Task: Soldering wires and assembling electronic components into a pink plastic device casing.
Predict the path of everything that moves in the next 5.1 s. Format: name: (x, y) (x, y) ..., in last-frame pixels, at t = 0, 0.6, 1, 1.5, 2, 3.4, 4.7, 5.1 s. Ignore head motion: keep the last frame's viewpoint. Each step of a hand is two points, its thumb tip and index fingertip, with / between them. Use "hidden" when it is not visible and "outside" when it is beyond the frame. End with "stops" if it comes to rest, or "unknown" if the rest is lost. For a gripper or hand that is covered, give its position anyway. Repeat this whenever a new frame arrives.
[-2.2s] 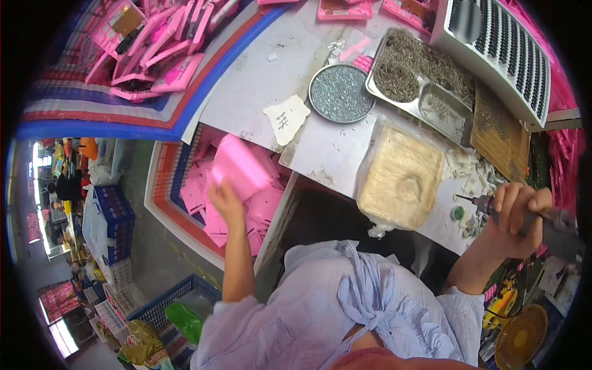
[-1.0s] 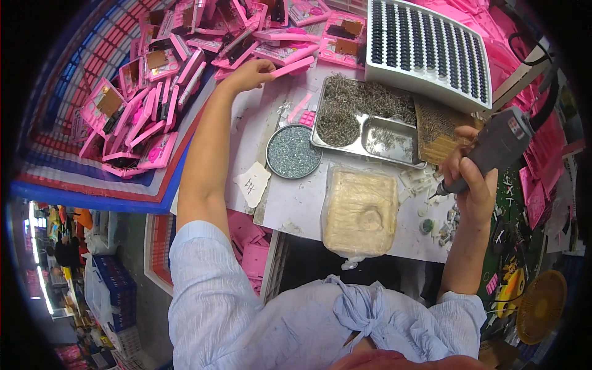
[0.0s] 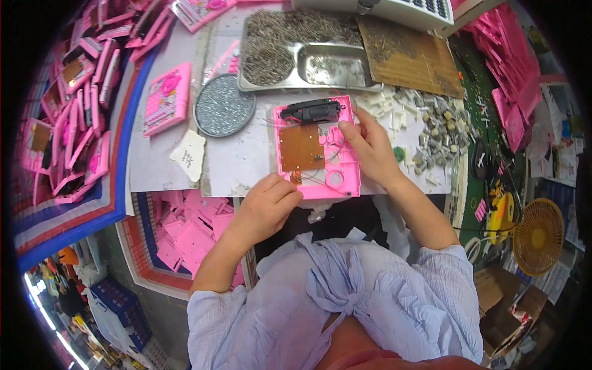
white plastic latch: hidden hidden hidden hidden hidden hidden (412, 128) (349, 183)
left hand: (291, 205)/(297, 197) (303, 199)/(315, 166) (320, 222)/(325, 213) (291, 235)/(293, 226) (289, 207)/(288, 201) (288, 206)/(288, 196) (347, 114)/(353, 112) (329, 177)/(340, 185)
right hand: (339, 125)/(337, 115) (360, 138)/(361, 138) (332, 210)/(324, 185) (296, 207)/(297, 191) (424, 53)/(426, 49) (342, 181)/(339, 171) (403, 140)/(409, 118) (364, 202)/(361, 194)

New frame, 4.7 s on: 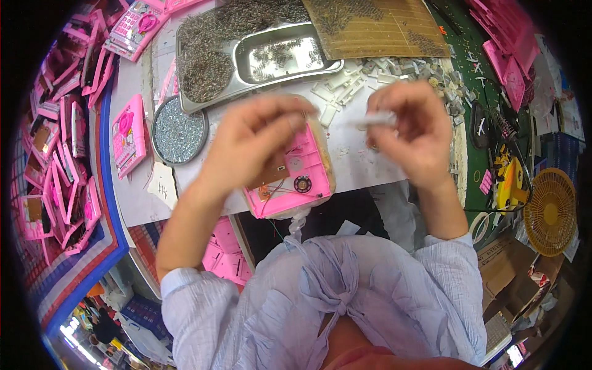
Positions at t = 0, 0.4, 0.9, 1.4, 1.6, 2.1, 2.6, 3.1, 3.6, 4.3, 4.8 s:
white plastic latch: (377, 119) (309, 202) (330, 208) (384, 164) (371, 162) (314, 162) (305, 160) stops
small metal spring: hidden (299, 194) (330, 172) (358, 154) (345, 156) (295, 162) (289, 163) hidden hidden hidden hidden
small gray motor with yellow end: hidden hidden hidden hidden hidden hidden hidden hidden (389, 110) (394, 153) (385, 157)
left hand: (294, 117)/(305, 108) (291, 192)/(307, 196) (312, 195)/(318, 205) (305, 148)/(297, 143) (307, 156)/(304, 147) (271, 166)/(270, 163) (279, 166)/(277, 162) (278, 179)/(277, 167) (332, 152)/(329, 136) (393, 101)/(380, 99) (370, 15)/(371, 8)
right hand: (371, 132)/(373, 104) (334, 215)/(324, 213) (352, 218)/(344, 202) (389, 178)/(387, 154) (379, 173)/(377, 148) (339, 170)/(325, 154) (323, 166)/(311, 152) (382, 153)/(374, 134) (389, 119)/(392, 108) (399, 169)/(407, 164) (389, 173)/(399, 169)

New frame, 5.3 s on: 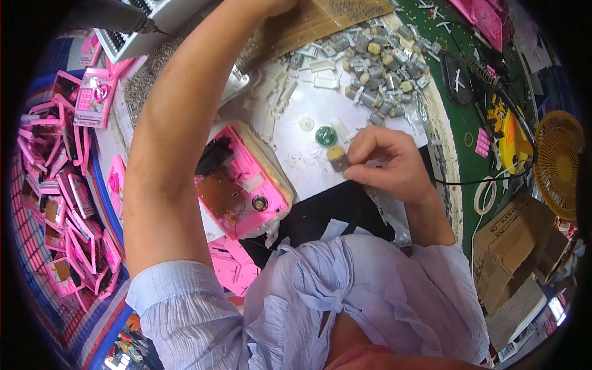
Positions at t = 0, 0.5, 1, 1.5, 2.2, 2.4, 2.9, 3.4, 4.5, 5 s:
small gray motor with yellow end: (338, 159) (355, 116) (336, 129) (288, 190) (288, 194) (287, 198) (273, 214) (274, 208) (247, 159) hidden
left hand: outside outside (277, 186)/(279, 179) (279, 213)/(264, 199) (281, 217)/(266, 203) (277, 217)/(263, 209) (266, 220)/(254, 217) (264, 216)/(251, 212) (233, 200)/(226, 200) (229, 199)/(221, 204)
right hand: (347, 174)/(356, 166) (354, 138)/(357, 125) (340, 134)/(328, 120) (289, 212)/(271, 178) (290, 214)/(274, 182) (290, 212)/(271, 185) (287, 217)/(268, 221) (286, 213)/(267, 214) (243, 160)/(233, 150) (201, 187)/(195, 182)

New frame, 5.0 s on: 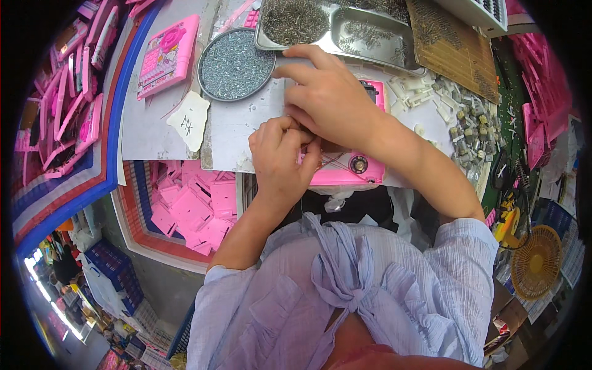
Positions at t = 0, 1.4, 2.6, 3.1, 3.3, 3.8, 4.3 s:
black soldering iron: hidden hidden (428, 185) (417, 177) (415, 176) (421, 180) (423, 176)
left hand: (312, 141)/(305, 140) (358, 118)/(356, 117) (357, 127)/(358, 120) (357, 128)/(358, 121) (357, 127)/(358, 120) (357, 127)/(357, 121) (362, 119)/(365, 113)
right hand: (297, 110)/(297, 101) (375, 136)/(385, 131) (427, 190)/(440, 176) (408, 179)/(421, 166) (408, 180)/(422, 167) (416, 181)/(429, 168) (416, 177)/(430, 164)

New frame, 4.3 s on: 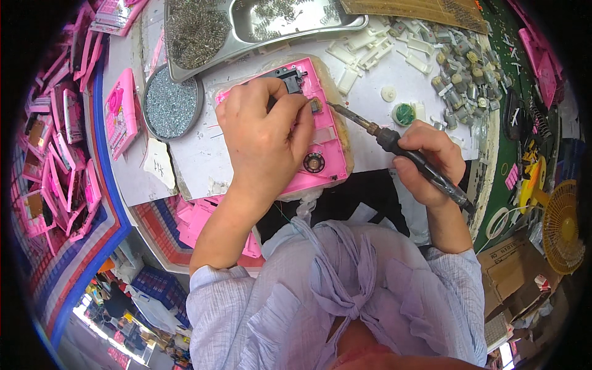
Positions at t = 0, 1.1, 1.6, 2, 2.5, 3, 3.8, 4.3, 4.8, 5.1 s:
black soldering iron: (403, 152) (391, 146) (402, 143) (405, 142) (411, 141) (396, 117) (281, 79) (373, 129) (355, 145) (350, 144)
left hand: (302, 110)/(300, 103) (303, 116)/(304, 106) (306, 115)/(304, 111) (302, 116)/(305, 105) (295, 123)/(281, 94) (250, 114)/(247, 109) (266, 109)/(262, 105) (267, 115)/(262, 113) stops
right hand: (390, 159)/(402, 139) (377, 153)/(387, 135) (389, 150)/(396, 131) (392, 151)/(401, 130) (397, 150)/(407, 129) (380, 138)/(387, 101) (281, 103)/(259, 64) (356, 137)/(368, 108) (342, 146)/(340, 130) (341, 145)/(332, 137)

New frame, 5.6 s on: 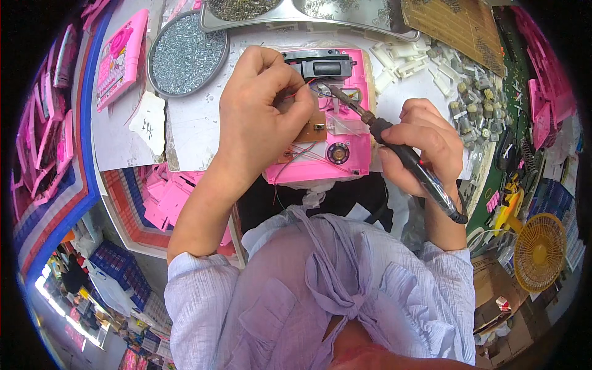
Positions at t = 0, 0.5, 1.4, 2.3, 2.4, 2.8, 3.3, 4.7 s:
black soldering iron: (395, 145) (387, 135) (391, 128) (433, 149) (441, 150) (418, 123) (373, 100) (425, 183)
left hand: (302, 91)/(295, 88) (304, 89)/(297, 88) (306, 88)/(298, 88) (303, 89)/(293, 83) (311, 105)/(304, 89) (338, 120)/(338, 110) (333, 121)/(331, 113) (321, 143)/(328, 134)
right hand: (380, 143)/(387, 131) (377, 135)/(378, 121) (376, 133)/(383, 114) (418, 153)/(435, 135) (424, 154)/(443, 137) (391, 138)/(406, 108) (356, 116)/(367, 81) (417, 191)/(421, 169)

